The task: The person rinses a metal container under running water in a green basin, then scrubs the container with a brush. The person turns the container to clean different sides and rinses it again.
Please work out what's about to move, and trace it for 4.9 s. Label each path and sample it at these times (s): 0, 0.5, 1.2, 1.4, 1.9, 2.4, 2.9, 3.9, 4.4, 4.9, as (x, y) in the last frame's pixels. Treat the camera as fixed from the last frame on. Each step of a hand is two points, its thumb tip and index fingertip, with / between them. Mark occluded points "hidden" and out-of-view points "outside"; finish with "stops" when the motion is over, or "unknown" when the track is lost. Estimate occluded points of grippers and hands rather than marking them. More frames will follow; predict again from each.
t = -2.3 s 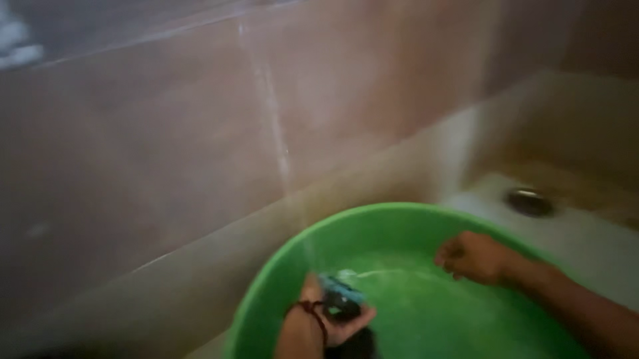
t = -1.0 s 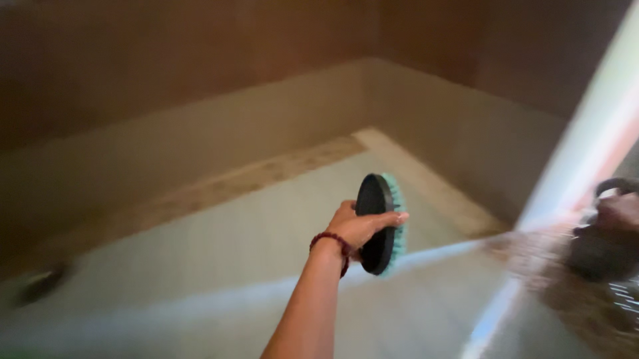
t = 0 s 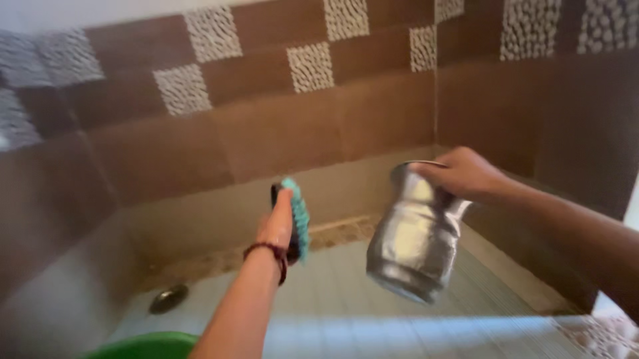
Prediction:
black scrub brush with teal bristles: (292, 219) (336, 178) (351, 202) (388, 218) (386, 192) (407, 179) (353, 266) (339, 219) (283, 241) (322, 256)
steel jug with flared rim: (417, 231) (344, 257) (385, 287) (408, 299) (392, 291) (345, 256) (414, 158) (316, 257) (282, 289) (307, 300)
left hand: (290, 185)/(298, 209) (300, 143)/(323, 163) (327, 163)/(347, 176) (357, 173)/(365, 182) (364, 148)/(354, 190) (320, 186)/(328, 177) (319, 167)/(323, 158) (249, 202)/(268, 238) (199, 209)/(241, 246) (266, 223)/(289, 230)
right hand: (415, 169)/(425, 186) (365, 179)/(360, 192) (389, 172)/(378, 174) (413, 178)/(402, 188) (422, 155)/(398, 165) (424, 148)/(414, 159) (380, 243)/(368, 249) (333, 229)/(332, 208) (277, 272)/(280, 218) (329, 297)/(314, 233)

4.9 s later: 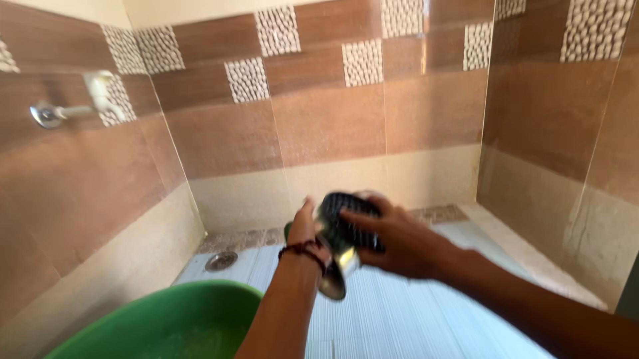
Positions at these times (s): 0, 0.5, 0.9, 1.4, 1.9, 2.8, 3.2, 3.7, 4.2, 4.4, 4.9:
black scrub brush with teal bristles: (351, 221) (354, 208) (344, 220) (366, 206) (363, 212) (376, 195) (402, 226) (367, 193) (354, 214) (373, 211) (365, 209)
steel jug with flared rim: (337, 261) (341, 245) (331, 256) (339, 231) (373, 261) (341, 233) (347, 235) (340, 245) (330, 251) (338, 253) (319, 211)
left hand: (308, 197)/(326, 206) (308, 188)/(330, 207) (282, 212)/(299, 226) (325, 193)/(332, 202) (317, 195)/(342, 209) (286, 196)/(301, 221) (304, 188)/(317, 217) (276, 214)/(293, 229) (276, 215)/(296, 231) (279, 214)/(299, 231) (320, 191)/(332, 194)
right hand: (355, 252)/(346, 205) (359, 228)/(354, 199) (349, 241)/(339, 216) (357, 222)/(354, 200) (359, 221)/(355, 212) (364, 216)/(360, 197) (388, 211)/(392, 217) (357, 231)/(350, 202) (361, 243)/(353, 213) (369, 243)/(365, 209) (357, 230)/(358, 200)

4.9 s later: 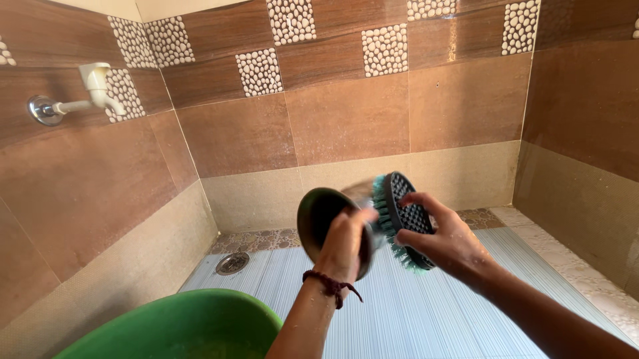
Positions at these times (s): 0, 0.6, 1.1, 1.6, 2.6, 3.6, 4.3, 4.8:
black scrub brush with teal bristles: (403, 220) (404, 226) (408, 243) (390, 241) (427, 227) (216, 19) hidden hidden
steel jug with flared rim: (349, 219) (382, 260) (357, 259) (340, 267) (353, 234) outside hidden hidden
left hand: (352, 197)/(364, 199) (390, 229)/(380, 237) (315, 205)/(348, 223) (326, 204)/(355, 246) (309, 205)/(308, 214) outside unknown
right hand: (394, 245)/(394, 209) (410, 251)/(408, 214) (397, 261)/(395, 222) (380, 253)/(382, 222) (431, 214)/(422, 223) outside unknown

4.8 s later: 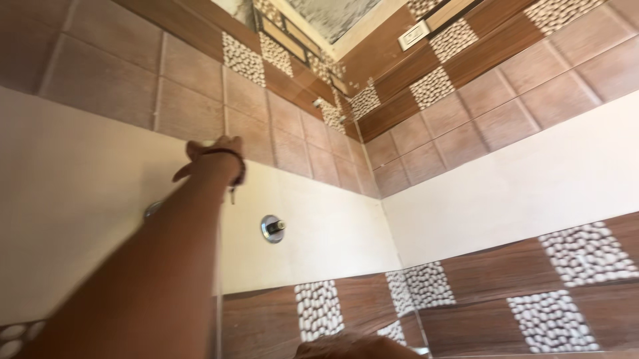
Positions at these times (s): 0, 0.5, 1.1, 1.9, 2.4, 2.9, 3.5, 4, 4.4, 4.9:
cream plastic tap handle: (209, 150) (156, 146) (168, 248) hidden hidden hidden hidden hidden hidden hidden
left hand: (228, 162)/(241, 147) (155, 165)/(172, 137) (448, 354)/(436, 336) outside outside outside outside unknown

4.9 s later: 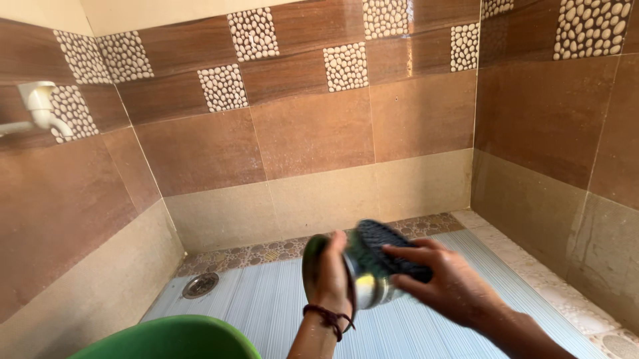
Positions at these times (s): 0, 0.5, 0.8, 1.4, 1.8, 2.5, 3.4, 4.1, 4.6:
black scrub brush with teal bristles: (388, 252) (411, 275) (425, 256) (388, 258) (378, 271) (400, 261) (371, 274) (381, 270) (396, 264)
steel jug with flared rim: (363, 279) (362, 299) (361, 257) (368, 286) (354, 305) (367, 294) (352, 301) (362, 303) (365, 297)
left hand: (333, 233)/(356, 250) (338, 252)/(355, 265) (358, 232)/(374, 232) (350, 225)/(374, 244) (306, 236)/(325, 258) (317, 225)/(333, 251) (309, 240)/(330, 256) (310, 235)/(328, 260) (313, 243)/(331, 263)
right hand: (393, 276)/(390, 253) (406, 285)/(407, 271) (419, 270)/(417, 251) (398, 270)/(396, 251) (391, 287)/(382, 264) (411, 280)/(405, 260) (379, 300)/(368, 268) (392, 290)/(384, 259) (405, 296)/(398, 266)

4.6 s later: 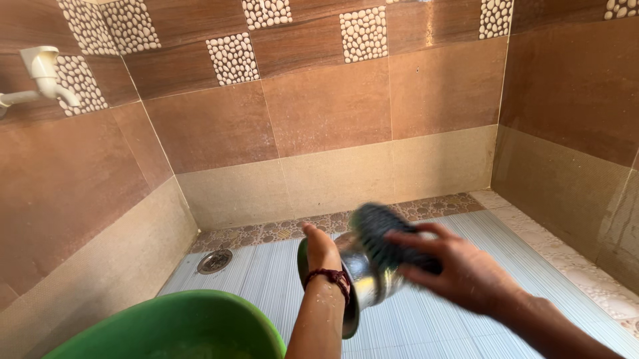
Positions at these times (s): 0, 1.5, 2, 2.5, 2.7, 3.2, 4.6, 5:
black scrub brush with teal bristles: (392, 241) (390, 240) (408, 246) (406, 245) (396, 235) (429, 235) (393, 233) (393, 234)
steel jug with flared rim: (359, 276) (370, 261) (357, 265) (359, 264) (361, 260) (371, 249) (356, 270) (349, 254)
left hand: (304, 223)/(323, 243) (334, 232)/(344, 230) (320, 200)/(348, 245) (326, 200)/(350, 243) (331, 198)/(347, 236) (350, 205)/(379, 219) (307, 207)/(317, 235) (331, 208)/(344, 222)
right hand: (403, 274)/(394, 243) (403, 272)/(395, 232) (403, 257)/(408, 223) (392, 258)/(399, 232) (392, 259)/(397, 232) (412, 236)/(420, 222) (397, 250)/(396, 228) (393, 250)/(395, 232)

